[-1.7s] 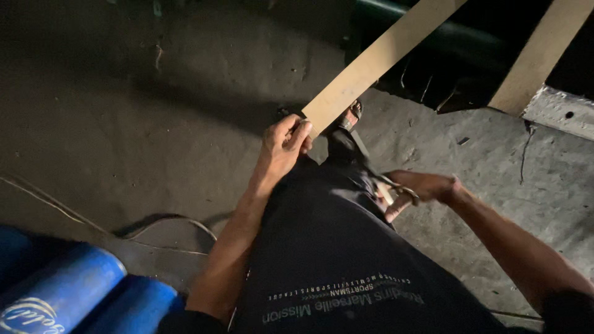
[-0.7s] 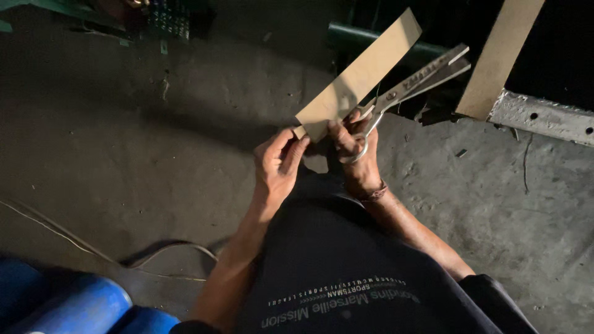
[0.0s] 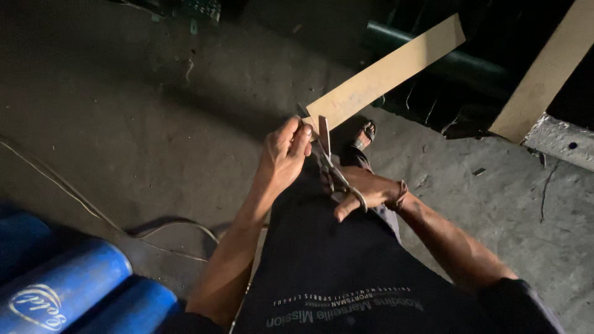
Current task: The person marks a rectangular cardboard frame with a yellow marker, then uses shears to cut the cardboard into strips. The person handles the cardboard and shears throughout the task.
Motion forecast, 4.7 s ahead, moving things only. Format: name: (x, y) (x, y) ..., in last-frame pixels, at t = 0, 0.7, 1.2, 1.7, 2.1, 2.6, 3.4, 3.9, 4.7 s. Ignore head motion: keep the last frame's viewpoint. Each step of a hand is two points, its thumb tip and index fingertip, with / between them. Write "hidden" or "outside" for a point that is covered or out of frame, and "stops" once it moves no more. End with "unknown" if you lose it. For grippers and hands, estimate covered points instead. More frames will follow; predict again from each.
tan cardboard strip: (385, 74) (389, 73) (393, 76) (390, 92) (358, 103) (319, 121) (303, 124) (312, 134) (311, 142)
large metal shears: (325, 156) (331, 153) (414, 154) (424, 123) (417, 126) (360, 133) (331, 164) (335, 166) (337, 161)
left hand: (309, 126)/(307, 134) (319, 132)/(313, 143) (322, 136)/(325, 138) (308, 115)/(314, 115) (311, 135)/(318, 120) (318, 130)/(319, 119) (311, 130)/(304, 126) (322, 133)/(313, 133) (323, 134)/(317, 132)
right hand: (337, 219)/(331, 192) (324, 198)/(338, 182) (371, 182)/(375, 169) (357, 141)/(378, 133) (350, 131)/(369, 129) (292, 152)/(306, 135) (317, 227)/(328, 191) (318, 234)/(331, 163) (314, 210)/(328, 169)

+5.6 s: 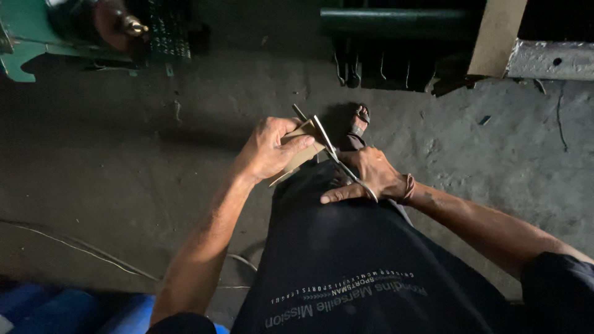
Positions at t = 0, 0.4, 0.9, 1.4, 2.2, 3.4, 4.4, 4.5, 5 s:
tan cardboard strip: (300, 153) (304, 159) (304, 157) (300, 145) (256, 144) (211, 72) (250, 102) (251, 104) (248, 110)
large metal shears: (331, 151) (335, 155) (349, 139) (346, 123) (293, 96) (360, 132) (329, 125) stops
left hand: (311, 141)/(308, 142) (316, 147)/(310, 151) (326, 131)/(319, 131) (327, 122)/(324, 121) (243, 124)/(239, 117) (219, 91)/(203, 52) (304, 109)/(306, 96) (306, 114)/(312, 98) (301, 116)/(307, 106)
right hand: (328, 203)/(333, 165) (329, 205)/(343, 178) (343, 178)/(355, 162) (349, 163)/(343, 133) (280, 142)/(283, 106) (326, 198)/(336, 145) (325, 207)/(320, 109) (327, 206)/(322, 107) (330, 207)/(319, 111)

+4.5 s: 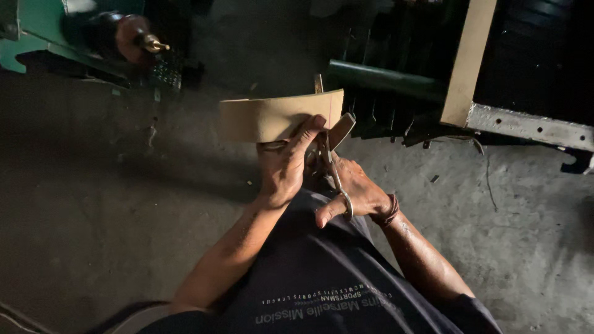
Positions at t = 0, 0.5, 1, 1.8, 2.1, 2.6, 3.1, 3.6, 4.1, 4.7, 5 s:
tan cardboard strip: (271, 118) (269, 122) (268, 120) (278, 120) (258, 104) (287, 95) (289, 90) (293, 90) (275, 96) (301, 120) (311, 132)
large metal shears: (328, 154) (331, 153) (330, 154) (329, 153) (340, 174) (343, 162) (332, 164) (328, 160) (334, 175) (396, 143) (402, 125)
left hand: (319, 133)/(325, 121) (319, 131)/(322, 126) (320, 129)/(322, 125) (317, 131)/(315, 129) (299, 113)/(301, 108) (315, 140)/(312, 137) (316, 140)/(313, 147) (314, 141)/(314, 147) (294, 126)/(298, 136) (316, 148)/(318, 156) (319, 163)/(321, 172)
right hand: (319, 227)/(320, 138) (321, 228)/(319, 139) (306, 208)/(320, 176) (302, 205)/(316, 175) (338, 246)/(324, 170) (348, 235)/(344, 184) (320, 222)/(323, 168) (309, 211)/(323, 183) (321, 230)/(314, 190) (322, 162)/(349, 143) (347, 156)/(357, 138)

